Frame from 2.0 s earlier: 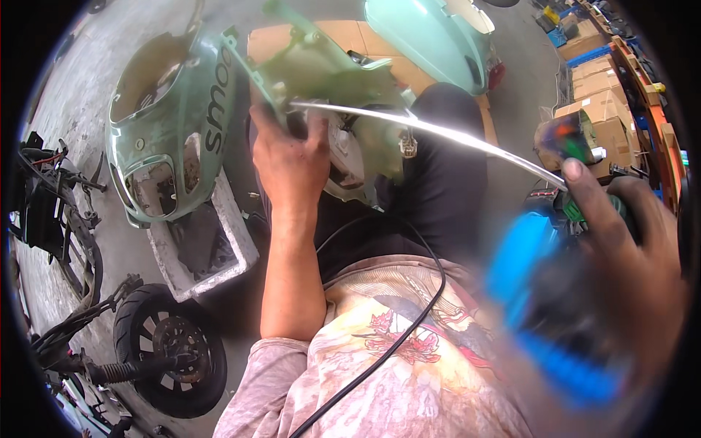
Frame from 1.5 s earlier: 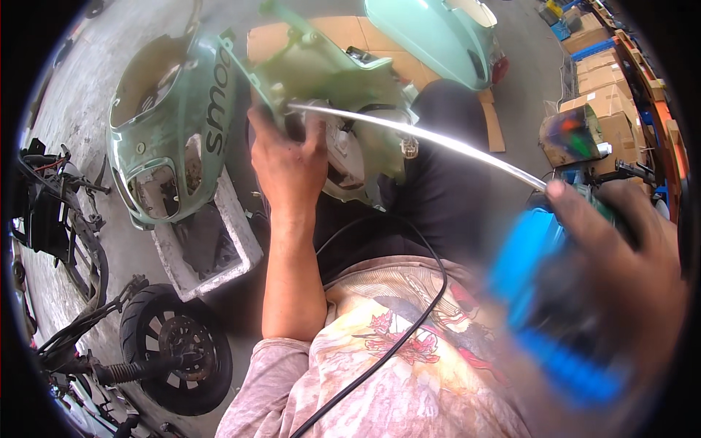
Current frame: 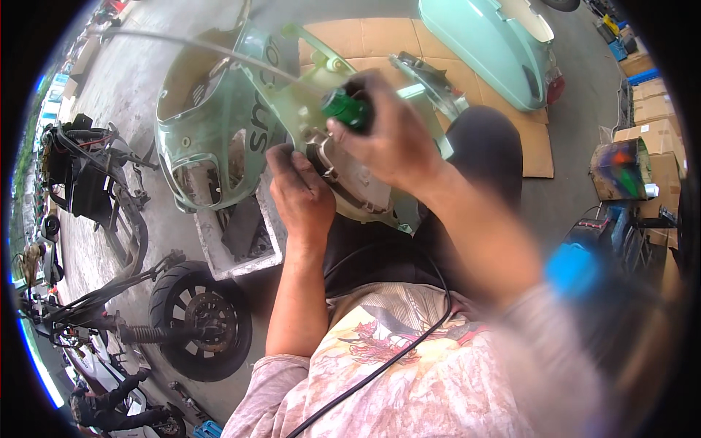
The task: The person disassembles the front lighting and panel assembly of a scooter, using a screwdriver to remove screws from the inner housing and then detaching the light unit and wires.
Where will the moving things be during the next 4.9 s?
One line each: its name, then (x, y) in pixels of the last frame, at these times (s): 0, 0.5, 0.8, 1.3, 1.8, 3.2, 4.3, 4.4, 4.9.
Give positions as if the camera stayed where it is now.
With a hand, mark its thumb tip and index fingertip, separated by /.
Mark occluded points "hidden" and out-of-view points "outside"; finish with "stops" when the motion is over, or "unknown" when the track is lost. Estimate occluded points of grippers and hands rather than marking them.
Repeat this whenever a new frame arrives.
long screwdriver with green and black handle: (296, 81) (470, 103) (526, 116) (408, 209) (328, 243) (330, 177) (323, 154) (324, 157) (330, 155)
mint green handlebar cover with display unit: (345, 142) (347, 153) (357, 150) (386, 142) stops
left hand: (298, 153)/(295, 148) (267, 154)/(270, 152) (283, 133)/(283, 128) (320, 168)/(332, 140) (326, 245)/(362, 171) (343, 171)/(346, 176) (374, 177)/(345, 170) stops
right hand: (337, 121)/(354, 89) (456, 135)/(468, 126) (495, 140)/(501, 134) (427, 266)/(423, 231) (372, 243)/(366, 226) (404, 209)/(411, 208) (397, 218)/(397, 206) (394, 219)/(395, 208) (397, 212)/(400, 207)

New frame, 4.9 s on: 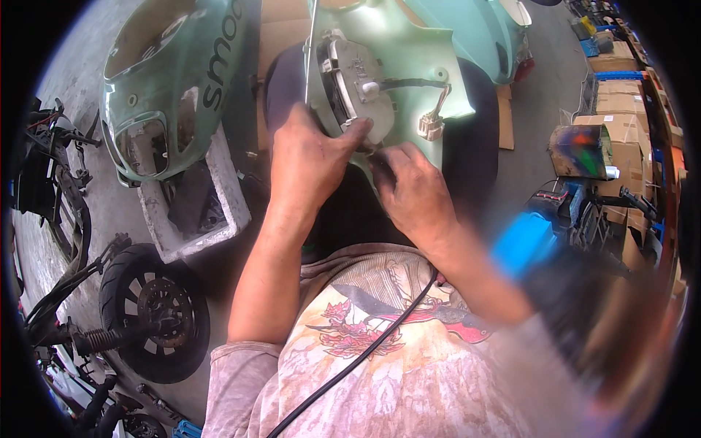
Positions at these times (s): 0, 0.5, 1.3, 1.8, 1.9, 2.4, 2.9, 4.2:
long screwdriver with green and black handle: (307, 99) (309, 98) (308, 97) (255, 111) (264, 108) (500, 6) hidden (496, 8)
mint green handlebar cover with display unit: (379, 85) (381, 85) (384, 82) (401, 78) (401, 78) (401, 78) (380, 80) (386, 79)
left hand: (363, 125)/(321, 123) (361, 125)/(322, 123) (363, 115)/(311, 117) (232, 83)/(277, 105) (237, 78)/(286, 96) outside (385, 171)/(354, 176) (380, 155)/(353, 167)
right hand: (380, 166)/(383, 160) (375, 164)/(387, 155) (379, 168)/(394, 154) (364, 258)/(374, 177) (401, 254)/(410, 172) (650, 217)/(645, 107) unknown

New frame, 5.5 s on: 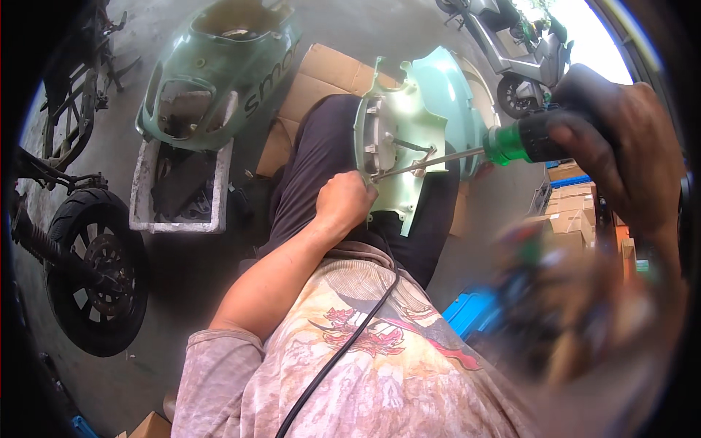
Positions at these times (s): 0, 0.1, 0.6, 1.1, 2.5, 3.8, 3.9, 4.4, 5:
long screwdriver with green and black handle: (482, 151) (480, 133) (492, 151) (492, 145) (500, 141) (491, 150) (495, 149) (475, 150) (501, 143)
left hand: (366, 191)/(354, 193) (363, 191)/(352, 193) (366, 191)/(355, 194) (363, 192)/(352, 194) (352, 190)/(339, 193) (359, 190)/(343, 193) stops
right hand: (563, 128)/(555, 86) (556, 123)/(552, 85) (577, 153)/(565, 85) (580, 131)/(572, 91) (560, 134)/(559, 86) (570, 158)/(557, 115) (567, 158)/(554, 116) (561, 150)/(551, 111) (597, 122)/(587, 93)

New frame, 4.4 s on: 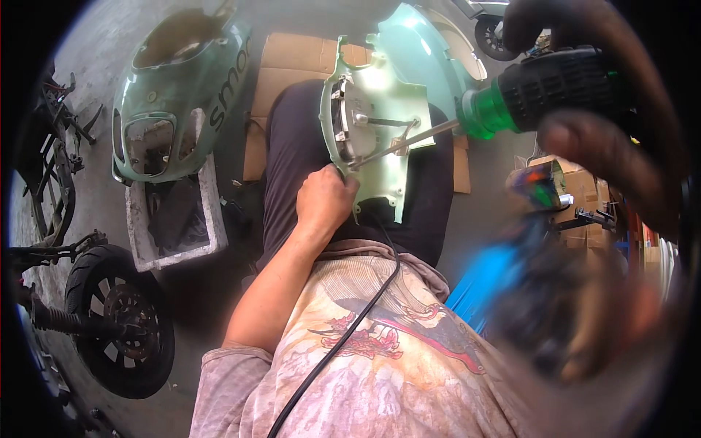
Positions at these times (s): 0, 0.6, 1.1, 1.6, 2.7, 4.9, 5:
long screwdriver with green and black handle: (460, 123) (490, 108) (485, 27) (477, 39) hidden (408, 162) (402, 165)
mint green handlebar cover with display unit: (372, 120) (371, 121) (365, 127) (365, 129) (376, 129) (304, 137) (292, 141)
left hand: (351, 178)/(338, 182) (351, 180)/(336, 186) (322, 81)/(313, 82) (347, 99)/(317, 92) (352, 101)/(326, 93) (279, 67)/(278, 77) (264, 65)/(266, 77)
right hand: (568, 110)/(548, 60) (606, 69)/(586, 33) (571, 14)/(554, 1) (545, 16)/(532, 0) (520, 8)/outside (420, 186)/(415, 184) (411, 188)/(405, 187)

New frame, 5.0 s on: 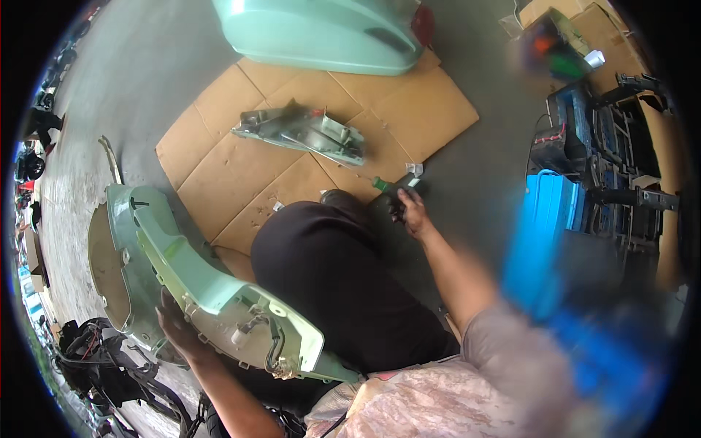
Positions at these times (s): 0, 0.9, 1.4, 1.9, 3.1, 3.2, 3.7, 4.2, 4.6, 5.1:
long screwdriver with green and black handle: (368, 178) (340, 176) (340, 176) hidden hidden hidden hidden hidden hidden hidden
mint green handlebar cover with display unit: (237, 304) (219, 334) (222, 317) (235, 317) (224, 353) (222, 350) (232, 351) (146, 347) (144, 348) (145, 367)
small silver screw: hidden hidden hidden (382, 132) hidden hidden (232, 258) hidden hidden hidden
left hand: (156, 303)/(170, 281) (158, 288)/(169, 278) (139, 308)/(174, 254) (138, 306)/(153, 274) (258, 387)/(250, 357) (259, 385)/(250, 355) (240, 405)/(217, 356) (109, 375)/(117, 347) (111, 378)/(115, 340) (114, 401)/(115, 365)
right hand: (400, 189)/(395, 188) (376, 183)/(373, 174) (367, 172)/(371, 168) (385, 138)/(384, 133) (291, 378)/(275, 360) (288, 376)/(275, 361) (248, 255)/(225, 262) (252, 262)/(247, 264) (214, 322)/(214, 306) (163, 385)/(153, 328)

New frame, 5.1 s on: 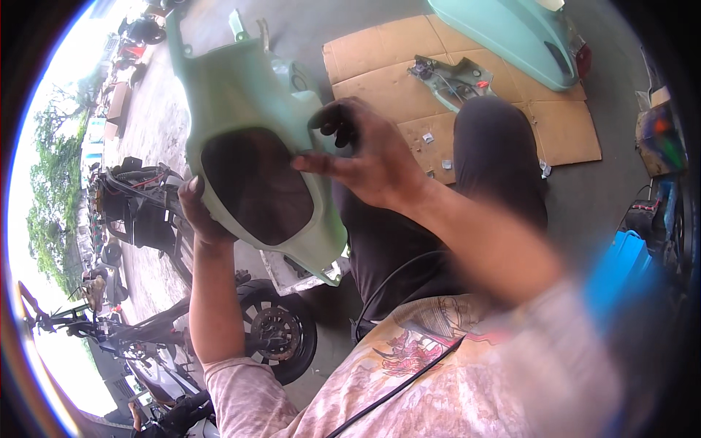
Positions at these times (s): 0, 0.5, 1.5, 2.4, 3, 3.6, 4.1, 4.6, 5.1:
mint green handlebar cover with display unit: (259, 164) (259, 166) (383, 204) (377, 200) (382, 197) (382, 183) (375, 189) (372, 204) (366, 218)
left hand: (176, 185)/(224, 142) (183, 182)/(217, 150) (411, 276)/(400, 210) (418, 266)/(406, 212) (426, 263)/(409, 207) (435, 247)/(422, 202) (434, 239)/(419, 196) (417, 264)/(398, 207) (375, 294)/(365, 231)
right hand: (294, 170)/(321, 121) (331, 83)/(347, 85) (623, 160)/(623, 129) (402, 184)/(395, 172) (411, 179)/(409, 168) (406, 179)/(406, 170) (417, 169)/(415, 164) (480, 140)/(479, 124) (490, 214)/(506, 208)

